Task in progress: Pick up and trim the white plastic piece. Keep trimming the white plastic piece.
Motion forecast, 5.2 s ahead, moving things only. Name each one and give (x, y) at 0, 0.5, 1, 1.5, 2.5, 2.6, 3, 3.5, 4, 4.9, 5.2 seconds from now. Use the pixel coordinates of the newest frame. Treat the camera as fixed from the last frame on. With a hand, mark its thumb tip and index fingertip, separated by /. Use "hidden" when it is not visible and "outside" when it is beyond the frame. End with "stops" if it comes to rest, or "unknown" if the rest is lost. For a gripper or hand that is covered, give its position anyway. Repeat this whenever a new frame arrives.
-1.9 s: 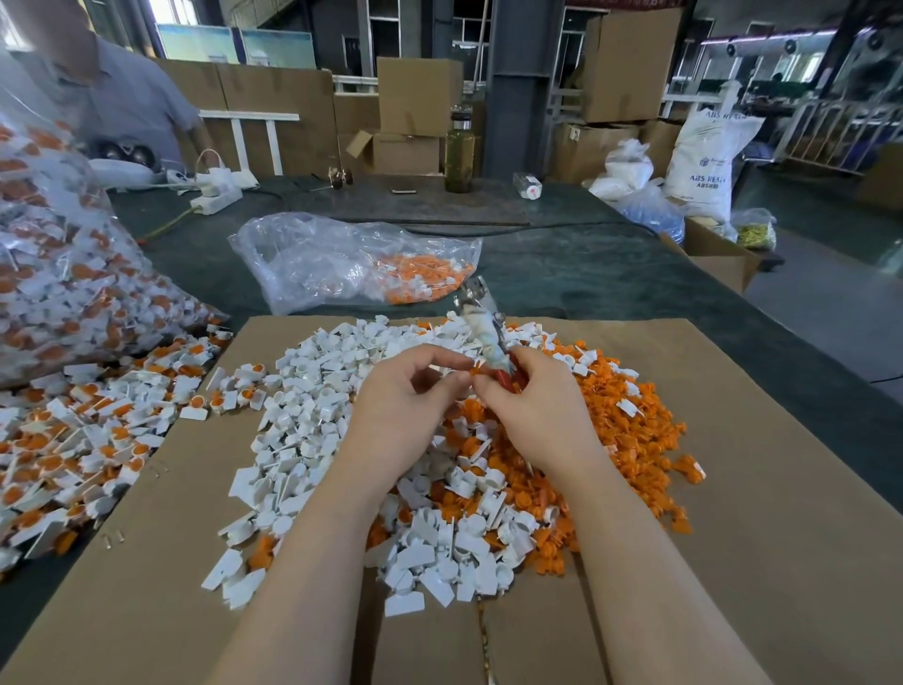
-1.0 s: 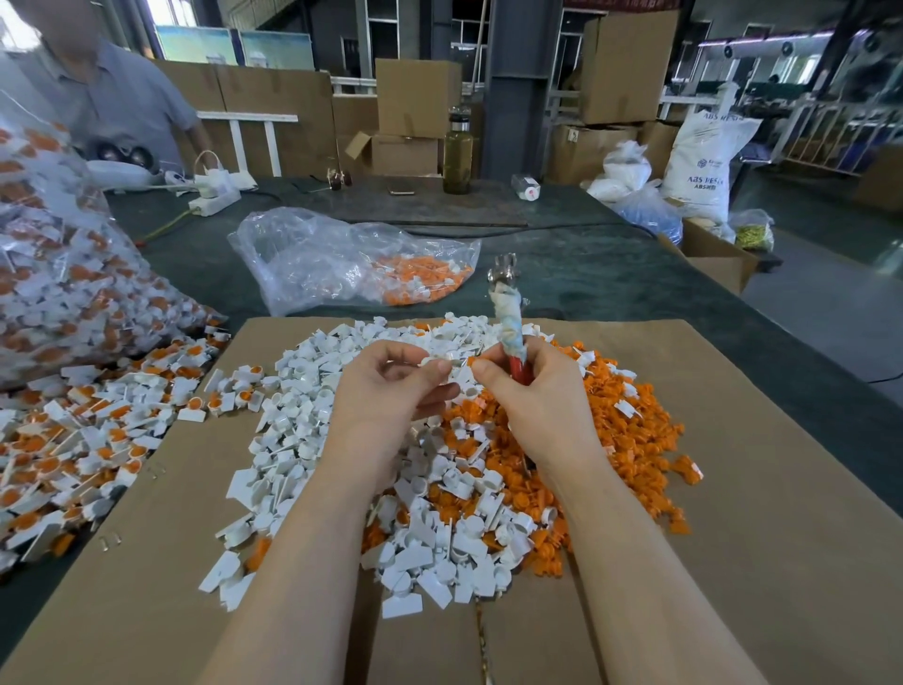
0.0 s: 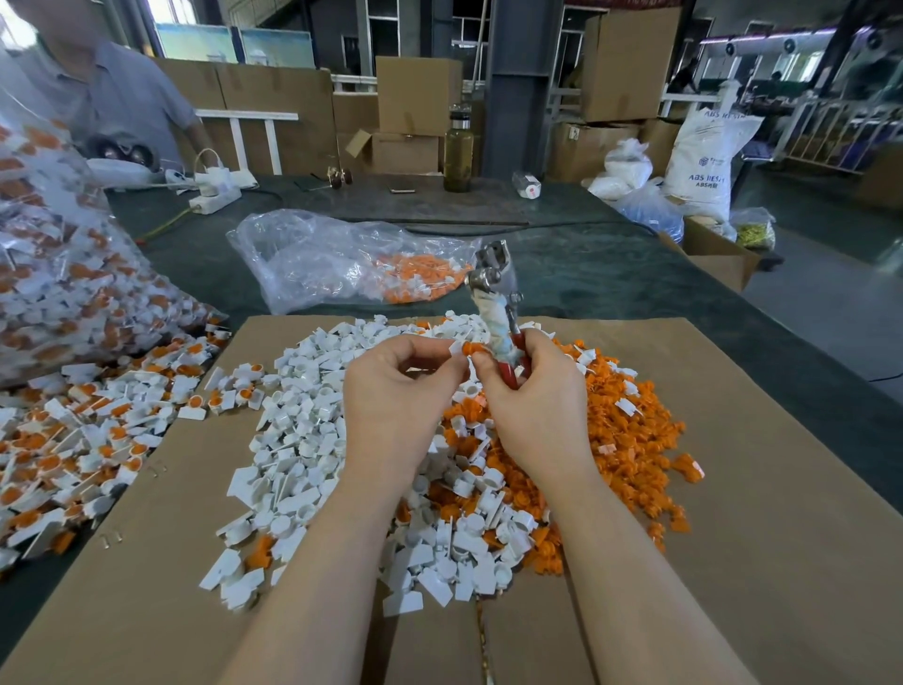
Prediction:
red-handled pliers wrapped in tape: (494, 311) (484, 313) (489, 316) (465, 350) (449, 365) (459, 358) (479, 346) (482, 344) (492, 348) (498, 371) (495, 361)
small white plastic piece: (456, 347) (458, 352) (432, 343) (403, 330) (379, 331) (333, 337) hidden hidden hidden hidden hidden
small orange plastic piece: (473, 347) (470, 354) (446, 343) (419, 329) (389, 328) (325, 327) hidden hidden hidden hidden hidden
left hand: (464, 354)/(459, 348) (465, 358)/(465, 347) (440, 345)/(433, 343) (413, 336)/(410, 334) (387, 336)/(387, 332) (333, 337)/(335, 330) (207, 404)/(211, 388) (251, 375)/(246, 379) (299, 368)/(305, 353) (406, 401)/(396, 372) (411, 395)/(408, 371)
right hand: (473, 350)/(491, 357) (469, 359)/(477, 354) (469, 374)/(471, 358) (458, 411)/(462, 398) (460, 410)/(462, 408) (469, 401)/(475, 403) (488, 387)/(495, 388) (493, 384)/(502, 392) (508, 383)/(513, 388) (513, 407)/(529, 401) (507, 393)/(515, 396)

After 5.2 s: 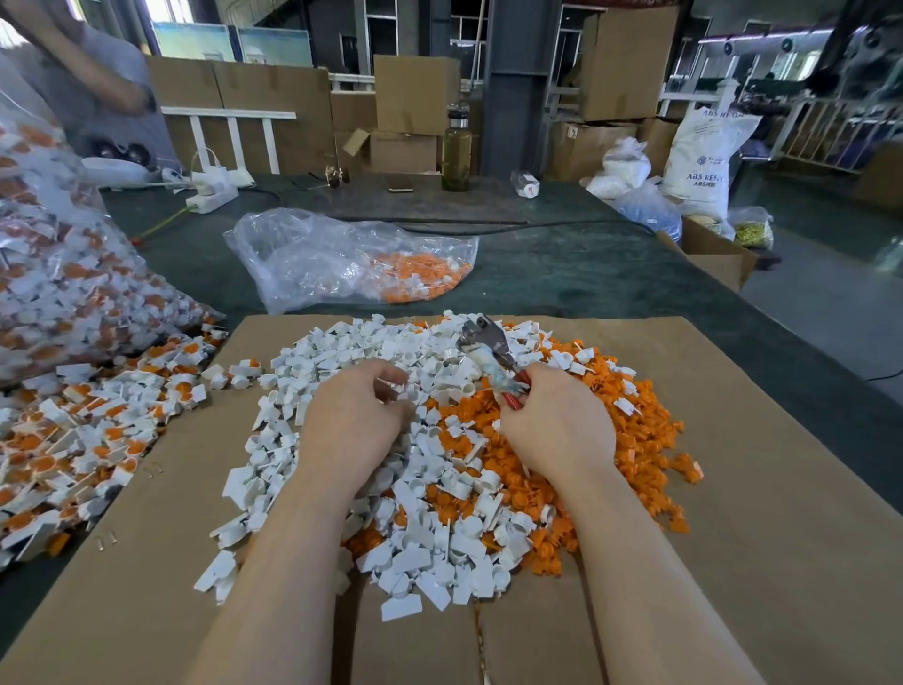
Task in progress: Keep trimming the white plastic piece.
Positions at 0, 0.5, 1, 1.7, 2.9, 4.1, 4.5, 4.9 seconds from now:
red-handled pliers wrapped in tape: (492, 360) (458, 385) (453, 394) (483, 343) (490, 307) (479, 307) (490, 306) (489, 309)
small white plastic piece: (395, 387) (410, 383) (398, 383) (434, 364) (453, 351) (442, 345) stops
left hand: (409, 395)/(405, 371) (415, 384)/(409, 378) (401, 376)/(409, 381) (446, 369)/(442, 360) (463, 353)/(459, 342) (447, 350)/(445, 342) stops
right hand: (504, 393)/(513, 395) (481, 410)/(485, 399) (473, 419)/(481, 407) (469, 382)/(485, 386) (465, 357)/(487, 338) (456, 348)/(470, 359) (462, 342)/(470, 361) (460, 346)/(459, 358)

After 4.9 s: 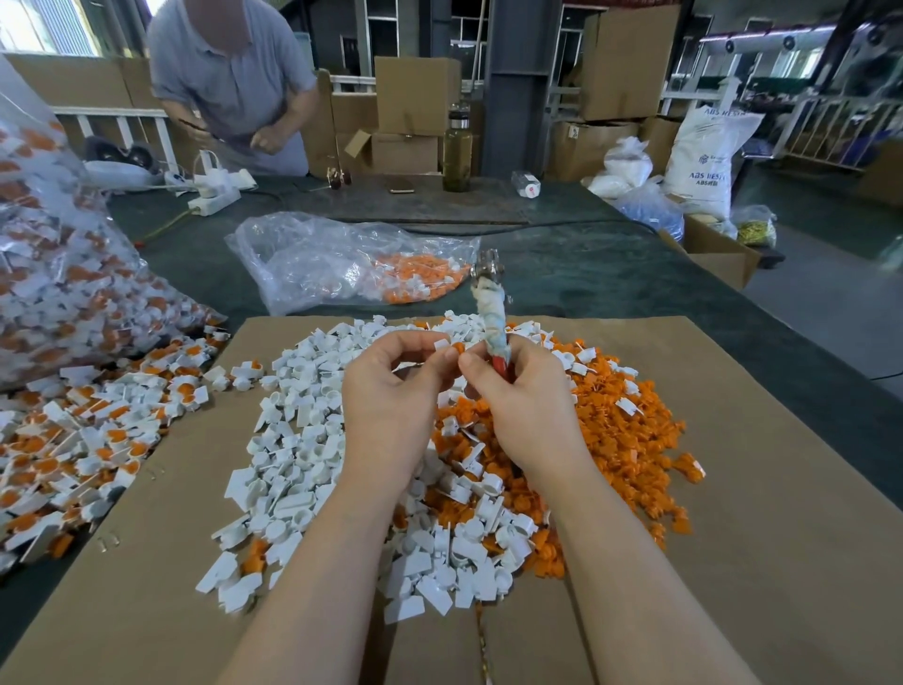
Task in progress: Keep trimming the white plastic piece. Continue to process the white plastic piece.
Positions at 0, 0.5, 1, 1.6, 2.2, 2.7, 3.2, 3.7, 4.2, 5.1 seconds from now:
red-handled pliers wrapped in tape: (491, 309) (467, 342) (489, 312) (460, 355) (446, 368) (466, 347) (504, 356) (467, 373) (464, 376) (482, 332)
small white plastic piece: (443, 345) (406, 332) (449, 345) (397, 331) (392, 333) (294, 335) hidden hidden hidden hidden
small orange plastic piece: (459, 347) (422, 333) (463, 348) (412, 331) (404, 332) (286, 329) hidden hidden hidden hidden
left hand: (448, 350)/(446, 340) (417, 338)/(411, 330) (455, 347)/(452, 340) (407, 337)/(401, 332) (404, 340)/(400, 332) (294, 338)/(297, 334) (201, 410)/(206, 389) (351, 360)/(356, 346) (422, 402)/(396, 391) (445, 369)/(439, 354)
right hand: (462, 347)/(461, 359) (452, 388)/(456, 389) (463, 350)/(471, 366) (444, 407)/(454, 400) (452, 417)/(445, 412) (471, 393)/(476, 388) (514, 388)/(527, 399) (486, 398)/(490, 383) (482, 401)/(491, 392) (473, 372)/(482, 370)

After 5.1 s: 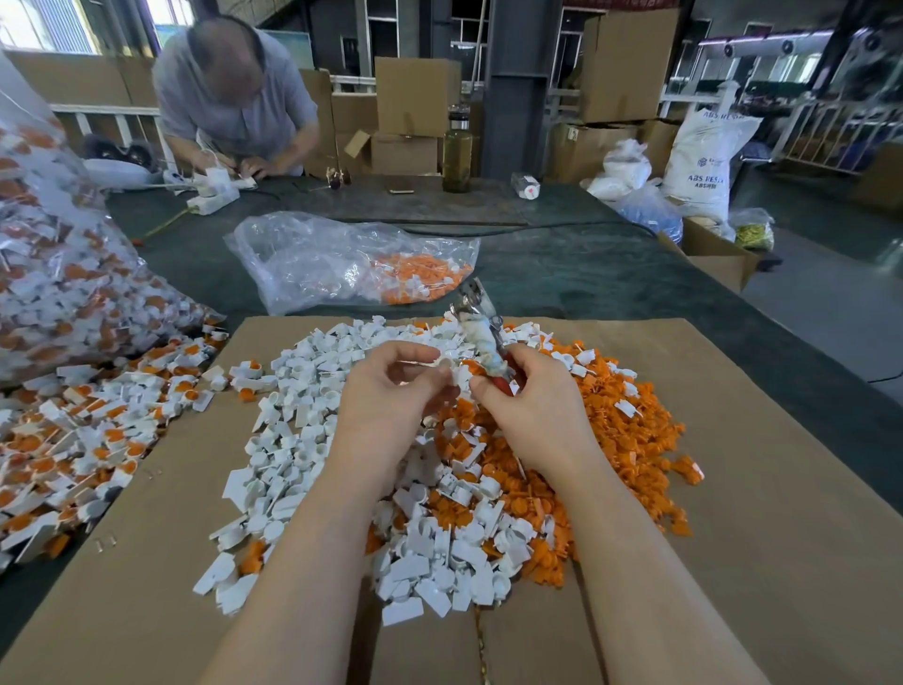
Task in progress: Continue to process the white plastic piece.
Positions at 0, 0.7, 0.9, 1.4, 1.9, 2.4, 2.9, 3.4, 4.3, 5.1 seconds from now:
red-handled pliers wrapped in tape: (483, 333) (483, 325) (481, 326) (496, 314) (500, 310) (498, 312) (479, 321) (470, 362) (454, 372) (493, 352)
small white plastic piece: (439, 363) (455, 367) (455, 368) (441, 362) (455, 358) (460, 351) (441, 349) (411, 337) (402, 336) hidden
small orange plastic piece: hidden hidden hidden (478, 358) (472, 351) (473, 350) (454, 348) (425, 336) (413, 334) hidden
left hand: (445, 370)/(439, 355) (458, 370)/(466, 360) (462, 370)/(466, 360) (453, 372)/(440, 361) (469, 368)/(462, 366) (470, 364)/(464, 359) (451, 350)/(442, 356) (419, 341)/(419, 341) (410, 344)/(412, 341) (228, 363)/(232, 355)
right hand: (473, 373)/(482, 371) (466, 365)/(474, 354) (466, 364)/(474, 355) (477, 356)/(485, 355) (474, 350)/(487, 352) (475, 355)/(484, 342) (465, 370)/(467, 355) (466, 422)/(465, 401) (460, 417)/(450, 412) (498, 391)/(506, 395)

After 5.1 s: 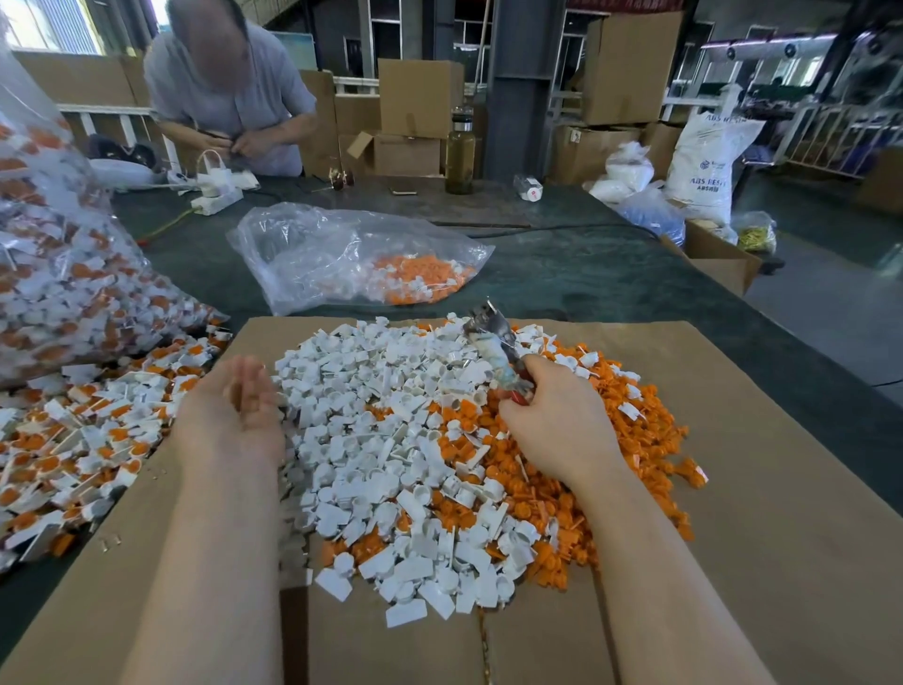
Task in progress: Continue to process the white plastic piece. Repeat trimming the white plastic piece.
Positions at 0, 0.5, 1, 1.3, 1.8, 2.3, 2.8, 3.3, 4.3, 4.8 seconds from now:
red-handled pliers wrapped in tape: (497, 353) (456, 355) (445, 351) (485, 337) (497, 364) (467, 374) (464, 374) (478, 333) (481, 306) (474, 314)
small white plastic piece: hidden hidden hidden hidden hidden hidden hidden (415, 371) (459, 364) (466, 362)
left hand: (232, 363)/(236, 354) (478, 354)/(472, 376) (458, 345)/(450, 364) (409, 350)/(413, 367) (422, 404)/(403, 392) (428, 405)/(422, 402) (426, 397)/(420, 386) (417, 367)/(432, 358) (461, 366)/(468, 354) (463, 365)/(472, 358)
right hand: (502, 392)/(510, 397) (473, 412)/(486, 379) (485, 404)/(492, 350) (507, 380)/(523, 369) (516, 406)/(530, 406) (489, 405)/(505, 410) (492, 406)/(503, 406) (481, 378)/(488, 386) (467, 357)/(462, 362) (471, 363)/(467, 375)

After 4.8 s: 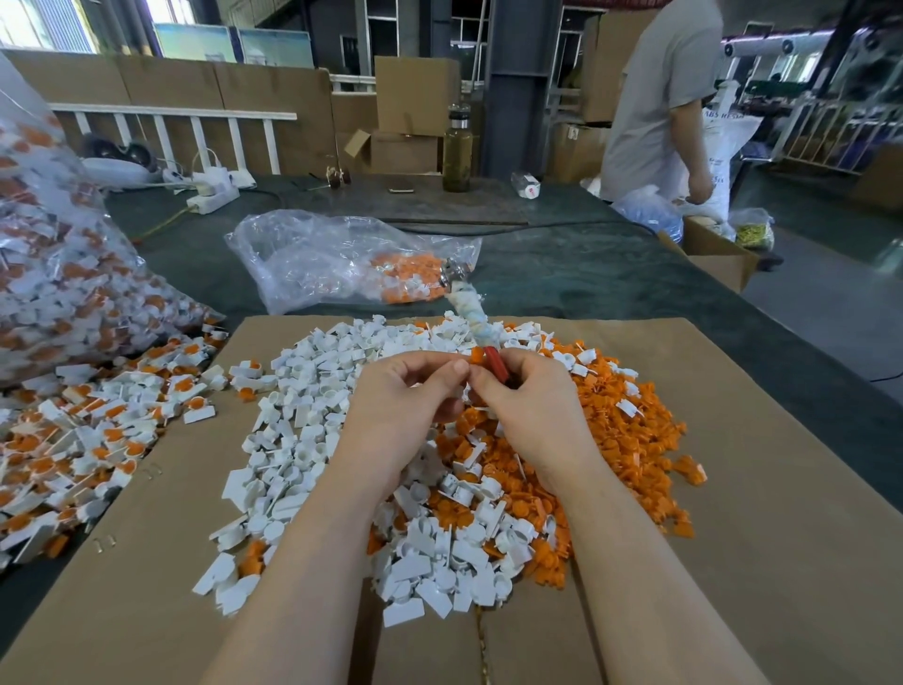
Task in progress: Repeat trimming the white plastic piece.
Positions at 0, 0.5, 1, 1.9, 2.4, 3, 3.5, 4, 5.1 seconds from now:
red-handled pliers wrapped in tape: (470, 311) (465, 313) (493, 289) (476, 297) (469, 297) (475, 293) (450, 341) (441, 359) (477, 295)
small white plastic piece: (463, 359) (466, 354) (431, 361) (452, 350) (454, 352) (440, 349) (382, 329) (379, 323) (452, 347)
small orange plastic piece: (477, 354) (456, 357) (459, 355) (465, 350) (467, 354) (456, 351) (398, 327) (393, 325) (464, 349)
left hand: (459, 362)/(468, 355) (463, 361)/(461, 350) (454, 363)/(433, 350) (461, 357)/(451, 352) (463, 355)/(460, 350) (449, 352)/(443, 353) (393, 331)/(391, 331) (388, 330)/(389, 326) (458, 347)/(452, 350)
right hand: (467, 360)/(464, 372) (464, 365)/(464, 381) (478, 353)/(478, 364) (470, 348)/(485, 354) (470, 353)/(473, 348) (467, 354)/(463, 357) (456, 414)/(460, 396) (456, 421)/(467, 404) (463, 345)/(479, 366)

